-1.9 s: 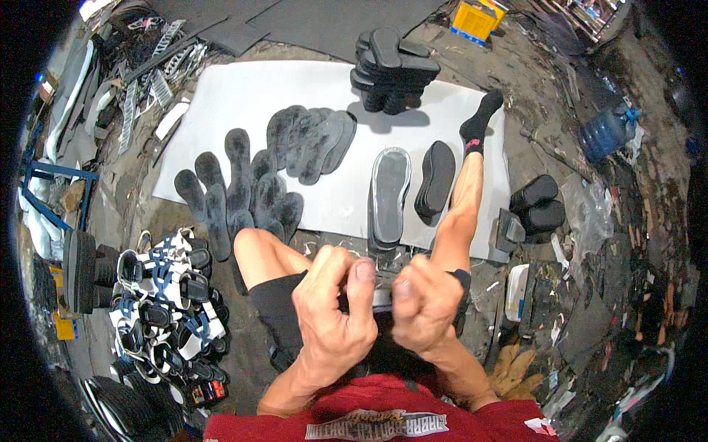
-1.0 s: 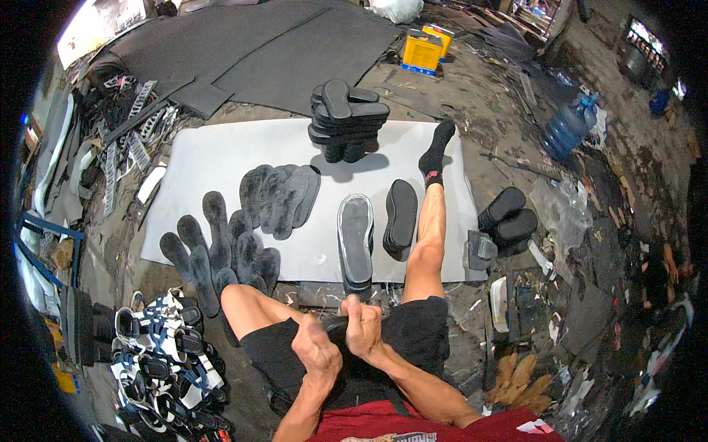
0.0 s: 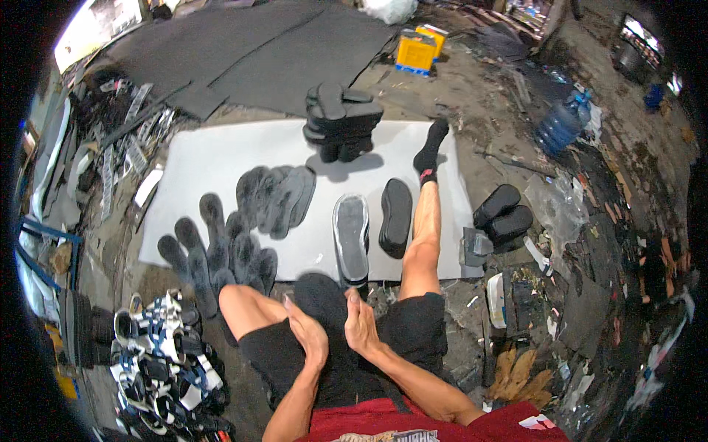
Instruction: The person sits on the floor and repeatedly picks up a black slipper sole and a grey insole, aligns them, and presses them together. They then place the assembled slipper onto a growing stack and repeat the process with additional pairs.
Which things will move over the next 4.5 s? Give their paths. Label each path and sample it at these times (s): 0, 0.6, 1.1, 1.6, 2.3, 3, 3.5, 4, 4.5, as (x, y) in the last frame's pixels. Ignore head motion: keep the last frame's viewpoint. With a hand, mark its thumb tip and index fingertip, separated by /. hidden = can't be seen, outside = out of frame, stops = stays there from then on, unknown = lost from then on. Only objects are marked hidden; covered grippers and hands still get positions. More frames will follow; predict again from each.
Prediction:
black slipper sole with insole: (326, 315) (331, 258) (336, 261) (345, 72) (337, 99) stops
grey insole: (284, 203) (284, 203) (284, 203) (284, 203) (284, 203) (284, 203) (290, 203) (308, 178) (430, 311)
left hand: (288, 301)/(293, 296) (315, 285)/(328, 297) (325, 285)/(335, 293) (308, 310)/(301, 305) (308, 306)/(305, 306) (305, 293)/(302, 291) (294, 234)/(272, 226) (313, 186)/(306, 184) (402, 250)/(387, 230)
right hand: (356, 295)/(348, 304) (367, 281)/(360, 299) (372, 283)/(352, 276) (330, 101)/(348, 81) (389, 238)/(409, 206) (386, 237)/(409, 210) (389, 244)/(416, 214) (386, 235)/(407, 203) (453, 299)/(415, 293)

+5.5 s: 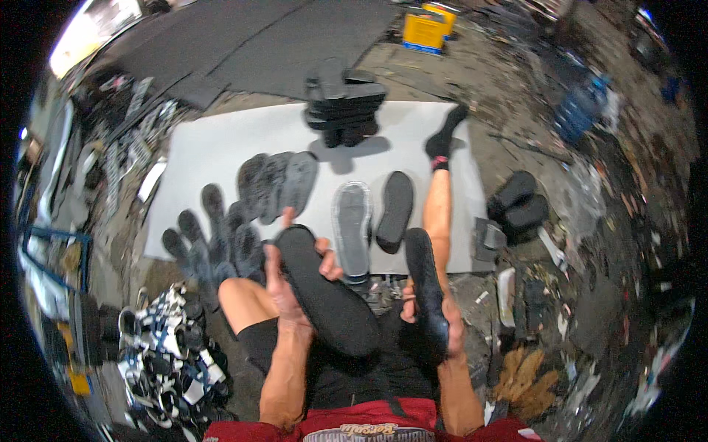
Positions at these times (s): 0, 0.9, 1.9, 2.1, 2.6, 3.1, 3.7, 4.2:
black slipper sole: (326, 293) (339, 317) (333, 318) (325, 317) (394, 332) (404, 339) (376, 347) (361, 349)
left hand: (268, 248)/(294, 212) (291, 293)/(335, 245) (308, 283)/(332, 258) (268, 290)/(294, 255) (346, 322)/(400, 332) (380, 343)/(416, 361) (352, 301)/(388, 288) (356, 321)/(384, 303)
right hand: (449, 303)/(421, 282) (343, 365)/(357, 323) (347, 361)/(352, 312) (383, 335)/(395, 296) (457, 281)/(451, 274) (434, 291)/(436, 281) (392, 321)/(405, 302) (383, 320)/(403, 298)

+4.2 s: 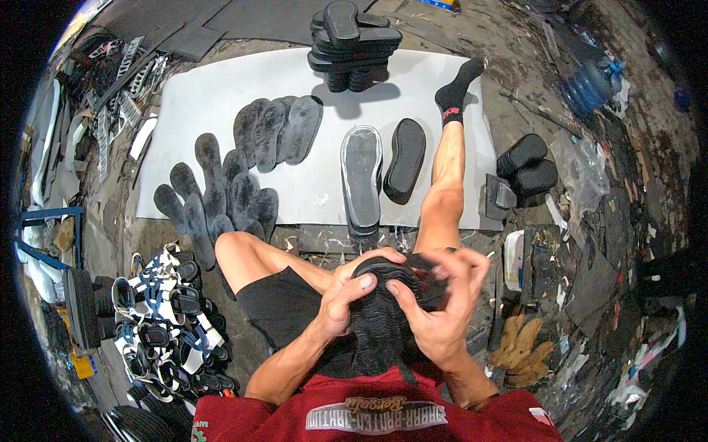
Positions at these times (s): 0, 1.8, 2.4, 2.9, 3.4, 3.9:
black slipper sole: (379, 312) (356, 260) (338, 230) (353, 206) outside (342, 18)
left hand: (374, 279)/(401, 258) (317, 255)/(299, 247) (319, 251)/(310, 243) (330, 241)/(334, 237) (323, 268)/(315, 263) (318, 268)/(315, 268)
right hand: (402, 277)/(425, 253) (396, 250)/(379, 247) (378, 259)/(370, 263) (375, 249)/(374, 227) (344, 32)/(373, 6) (378, 66)/(392, 52)

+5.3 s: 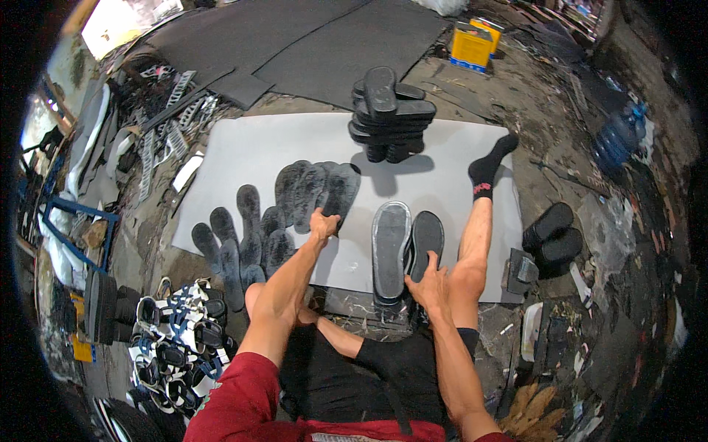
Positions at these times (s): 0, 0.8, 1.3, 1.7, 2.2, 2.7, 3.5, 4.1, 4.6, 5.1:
black slipper sole: (426, 243) (429, 243) (445, 220) (430, 245) (438, 236) (381, 243) (371, 235) (327, 332) (354, 343) (354, 343)
grey insole: (309, 197) (313, 190) (445, 275) (479, 350) (482, 336) (432, 304) (436, 305) (412, 324) hidden hidden
left hand: (343, 217)/(326, 210) (312, 213)/(297, 209) (434, 240)/(433, 235) (431, 297)/(426, 248) (433, 265)/(417, 226) (381, 291)/(356, 259) (368, 272)/(343, 237) (276, 285)/(304, 251) (294, 317)/(346, 266) (304, 321)/(350, 268)
right hand: (409, 279)/(435, 251) (412, 275)/(432, 253) (443, 309)/(443, 260) (496, 339)/(466, 327) (493, 331)/(457, 324) (442, 294)/(411, 282) (454, 289)/(418, 281) (449, 320)/(410, 305) (352, 385)/(365, 352) (355, 384)/(368, 349)

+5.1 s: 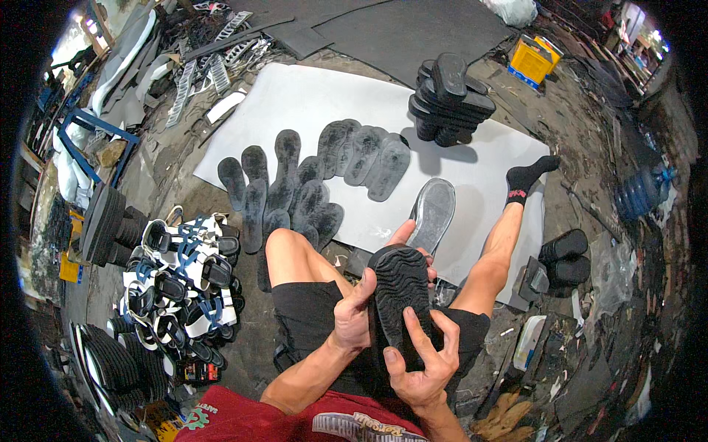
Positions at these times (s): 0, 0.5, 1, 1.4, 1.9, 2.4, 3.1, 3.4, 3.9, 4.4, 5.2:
black slipper sole: (400, 304) (395, 306) (378, 291) (437, 339) (441, 350) (438, 350) (430, 351) (431, 352) (422, 347) (411, 324) (403, 303)
left hand: (364, 270)/(408, 227) (369, 271)/(404, 241) (309, 246)/(345, 214) (388, 307)/(432, 324) (422, 335)/(439, 377) (410, 344)/(436, 375) (440, 295)/(465, 297) (443, 307)/(468, 306) (442, 307)/(453, 305) (420, 272)/(404, 296) (378, 282)/(378, 280)
right hand: (381, 350)/(407, 313) (381, 348)/(402, 309) (433, 327)/(436, 310) (503, 307)/(497, 306) (484, 308)/(490, 303) (466, 313)/(472, 306) (467, 325)/(479, 312) (466, 328)/(477, 320) (461, 313)/(455, 314) (428, 288)/(424, 293) (441, 298)/(423, 304)

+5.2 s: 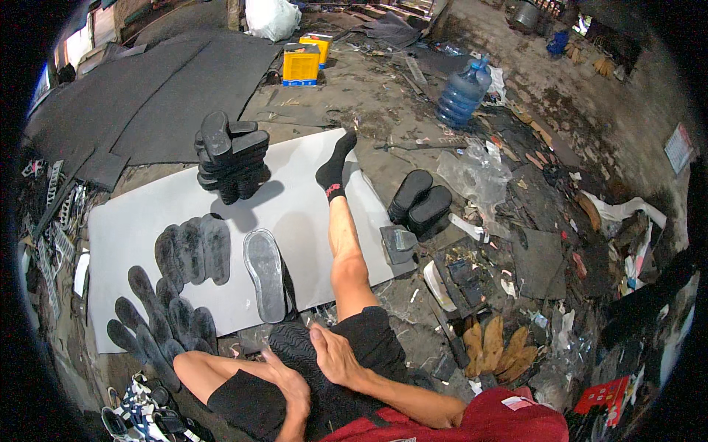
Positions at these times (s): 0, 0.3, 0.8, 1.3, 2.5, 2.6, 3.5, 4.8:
black slipper sole: (297, 349) (303, 350) (270, 320) (266, 301) (217, 131) stops
grey insole: (168, 256) (168, 256) (168, 256) (168, 256) (167, 262) (170, 259) (229, 341) (308, 316)
black slipper sole with glossy rim: (265, 275) (265, 275) (265, 275) (265, 275) (265, 275) (265, 275) (265, 275) (249, 353)
left hand: (260, 350)/(267, 345) (267, 353)/(261, 352) (261, 347)/(281, 352) (262, 334)/(282, 341) (193, 280)/(167, 283) (187, 273)/(158, 277) (254, 313)/(269, 311) (176, 327)/(192, 290)
right hand: (315, 327)/(313, 339) (324, 328)/(319, 334) (306, 331)/(307, 339) (313, 317)/(305, 315) (289, 282)/(286, 274) (319, 317)/(317, 313) (307, 331)/(300, 310) (351, 296)/(313, 314)

